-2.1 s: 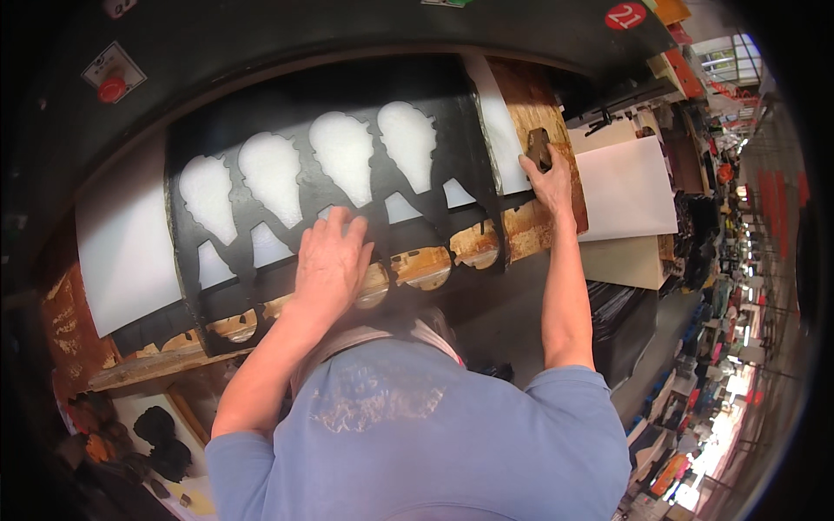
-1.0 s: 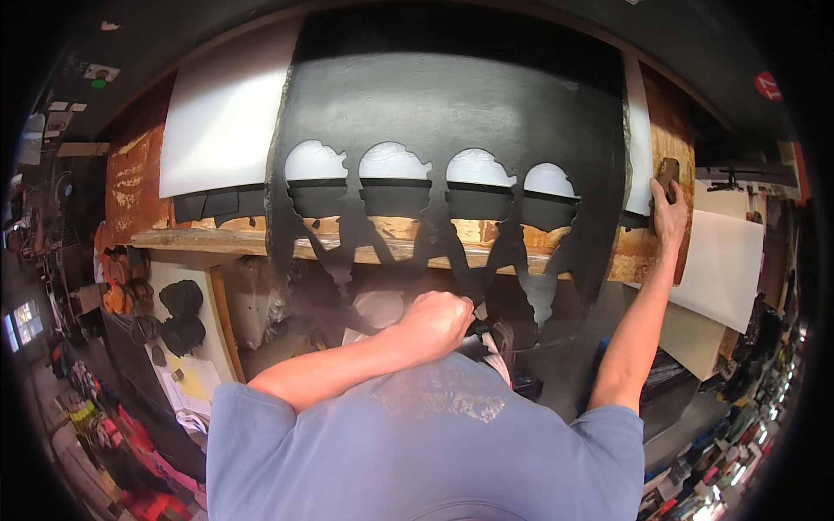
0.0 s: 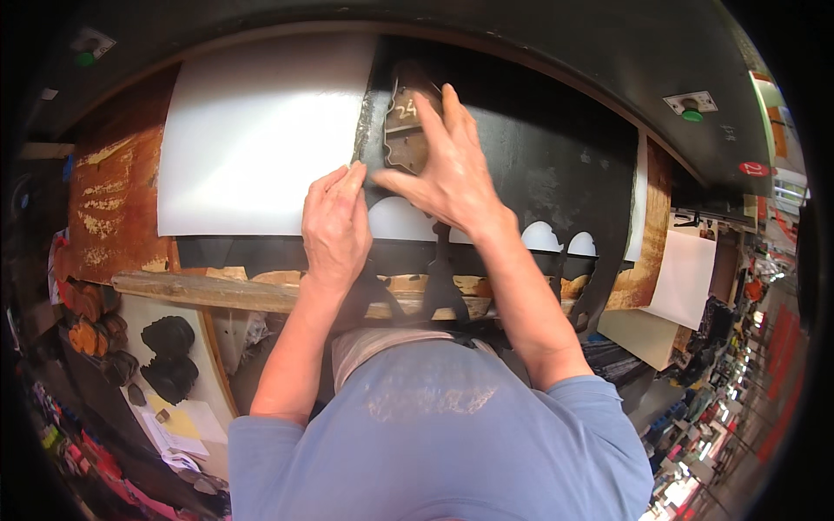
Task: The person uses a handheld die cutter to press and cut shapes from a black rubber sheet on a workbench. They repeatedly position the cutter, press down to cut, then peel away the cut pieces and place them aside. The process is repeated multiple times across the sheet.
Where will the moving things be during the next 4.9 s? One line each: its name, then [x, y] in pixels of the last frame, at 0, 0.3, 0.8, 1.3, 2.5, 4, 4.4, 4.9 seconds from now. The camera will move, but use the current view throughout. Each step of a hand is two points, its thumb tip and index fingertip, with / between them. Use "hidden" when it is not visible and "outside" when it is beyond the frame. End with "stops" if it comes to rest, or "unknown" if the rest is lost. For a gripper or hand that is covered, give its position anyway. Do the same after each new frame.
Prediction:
metal cutting die marked 245: [412, 128] [414, 133] [411, 132] [382, 133] hidden [481, 144] [473, 153] [473, 153]
large black rubber sheet: [508, 182] [510, 186] [488, 202] stops
left hand: [356, 193]/[362, 167] [358, 195]/[366, 160] [362, 200]/[365, 158] [335, 236]/[324, 224] [343, 228]/[335, 234] [393, 271]/[401, 264] [403, 263]/[404, 258] [413, 256]/[404, 259]
right hand: [384, 170]/[424, 97] [399, 186]/[426, 127] [393, 185]/[424, 123] [686, 185]/[670, 184] [536, 223]/[532, 228] [485, 186]/[536, 135] [694, 172]/[684, 176] [566, 226]/[561, 230]

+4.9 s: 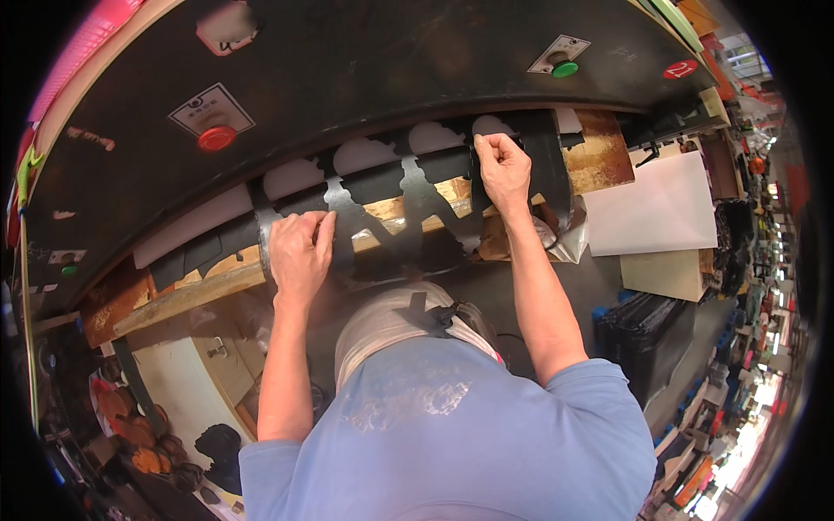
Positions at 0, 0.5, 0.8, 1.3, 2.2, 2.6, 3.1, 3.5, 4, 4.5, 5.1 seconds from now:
metal cutting die marked 245: [350, 112] [350, 112] [350, 112] [406, 82] [417, 85] hidden hidden hidden [408, 85] [472, 84] [442, 86]
large black rubber sheet: [407, 169] [407, 169] [407, 169] [407, 169] [407, 169] [407, 169] [407, 169] [407, 169] [407, 169] [392, 175] [358, 200]
left hand: [331, 216]/[325, 222] [340, 223]/[332, 231] [311, 202]/[303, 219] [303, 149]/[293, 120] [354, 227]/[353, 223] [345, 213]/[340, 214] [345, 207]/[338, 199] [339, 213]/[324, 197] [279, 187]/[267, 170] [244, 147]/[236, 152] [215, 161]/[218, 174]
right hand: [478, 139]/[478, 147] [491, 140]/[488, 149] [375, 141]/[390, 97] [394, 120]/[416, 67] [470, 73]/[482, 59] [517, 84]/[515, 88] [483, 162]/[483, 162] [478, 156]/[484, 149] [394, 128]/[412, 80] [463, 130]/[483, 83] [429, 144]/[450, 86]

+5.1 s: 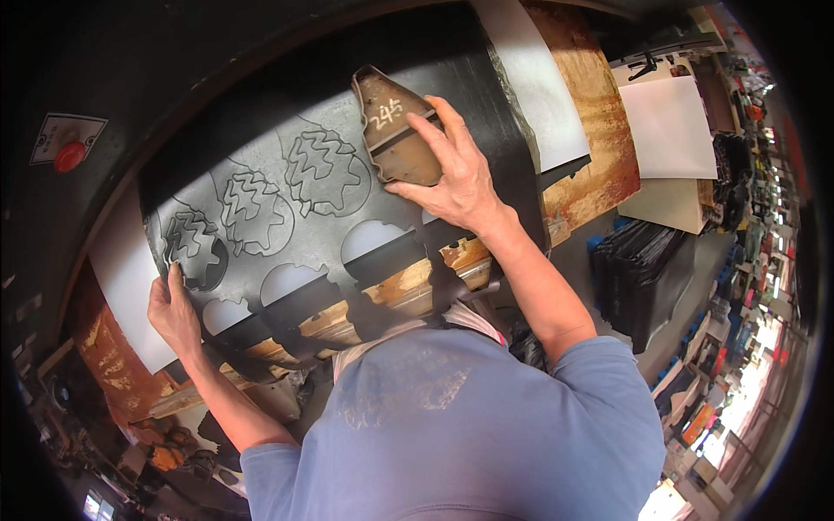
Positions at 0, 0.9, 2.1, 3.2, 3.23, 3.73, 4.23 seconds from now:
metal cutting die marked 245: [399, 133] [404, 157] hidden [492, 136] [492, 136] [492, 136] [475, 80]
large black rubber sheet: [332, 228] [347, 195] [347, 195] [347, 195] [347, 195] [359, 183] [350, 186]
left hand: [173, 264]/[182, 270] [345, 288]/[339, 289] [344, 288]/[337, 288] [401, 220]/[364, 162] [401, 219]/[365, 163] [400, 191]/[375, 134] [400, 168]/[368, 119]
right hand: [395, 189]/[410, 115] [541, 65]/[539, 71] [464, 206]/[475, 186] [538, 163]/[534, 116] [538, 172]/[541, 134] [524, 156]/[530, 163] [421, 109]/[491, 62]

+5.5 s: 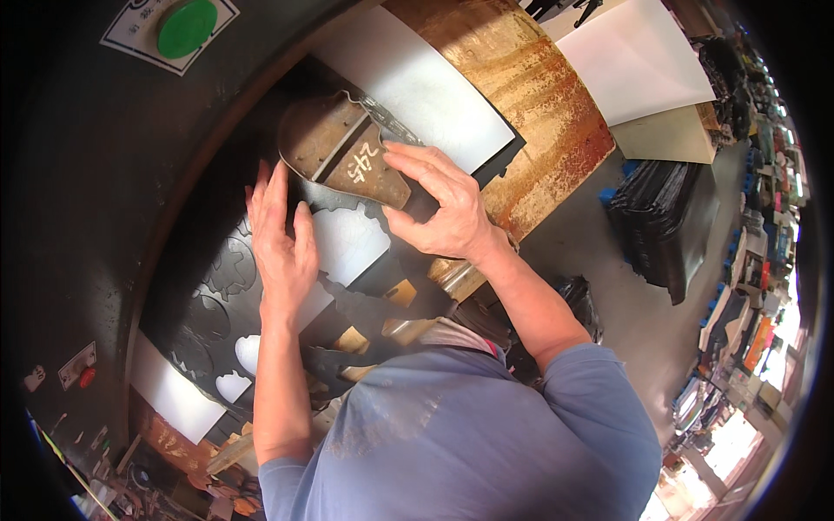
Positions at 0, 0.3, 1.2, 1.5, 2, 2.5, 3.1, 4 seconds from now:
metal cutting die marked 245: [341, 150] [340, 149] hidden hidden hidden [362, 163] [400, 96] [427, 119]
left hand: [296, 208]/[281, 161] [294, 227]/[278, 184] [346, 335]/[342, 338] [341, 329]/[339, 329] [343, 328]/[338, 334] [352, 336]/[348, 342] [326, 262]/[344, 240] [359, 219]/[377, 209]
right hand: [391, 208]/[390, 158] [391, 203]/[387, 154] [329, 218]/[340, 223] [448, 223]/[450, 222] [445, 229]/[445, 231] [403, 200]/[412, 156] [403, 141]/[412, 80] [413, 191]/[399, 155]

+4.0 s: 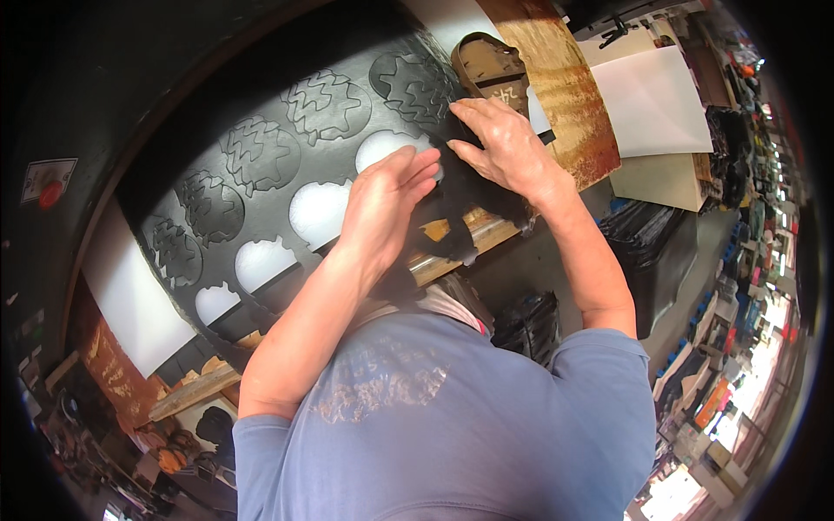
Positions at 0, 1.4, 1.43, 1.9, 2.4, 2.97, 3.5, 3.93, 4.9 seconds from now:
stack of black rubber cutouts: [414, 89] [329, 107] [313, 115] [230, 237] [206, 202] [204, 219] [207, 186] [246, 171] [230, 163]
left hand: [413, 146]/[422, 150] [208, 236]/[201, 214] [191, 248]/[186, 225] [199, 266]/[197, 238] [160, 256]/[153, 248] [161, 220]/[155, 210] [147, 235]/[146, 224] [161, 217]/[178, 203] [178, 182]/[184, 172]
right hand: [459, 143]/[458, 107] [372, 129]/[356, 108] [355, 138]/[335, 117] [212, 202]/[183, 198] [180, 194]/[180, 166] [180, 214]/[180, 186] [179, 184]/[179, 176] [212, 154]/[220, 138] [214, 187]/[209, 152]

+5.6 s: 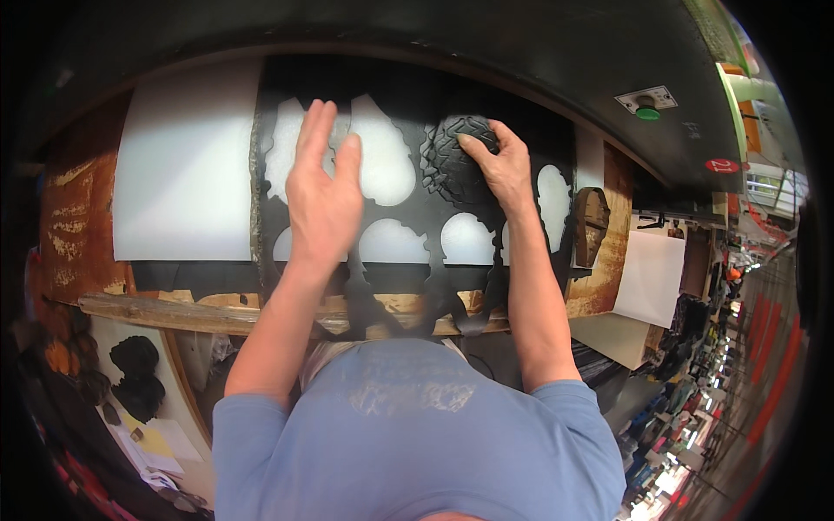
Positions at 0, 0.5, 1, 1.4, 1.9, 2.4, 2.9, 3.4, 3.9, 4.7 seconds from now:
stack of black rubber cutouts: [459, 160] [452, 154] [452, 142] [459, 139] [523, 172] [504, 162] [508, 156] [567, 177] [489, 196] [471, 199]
left hand: [355, 140]/[332, 113] [411, 132]/[382, 120] [417, 115]/[414, 113] [413, 116]/[415, 108] [453, 142]/[444, 146] [472, 125]/[472, 125] [479, 120]/[486, 122] [470, 134]/[467, 120] [460, 193]/[465, 166] [440, 194]/[439, 151]
right hand: [463, 137]/[466, 127] [453, 126]/[467, 113] [454, 128]/[469, 111] [462, 146]/[466, 127] [530, 159]/[527, 152] [506, 138]/[518, 132] [514, 139]/[526, 122] [559, 176]/[564, 166] [500, 212]/[522, 167] [493, 208]/[505, 183]

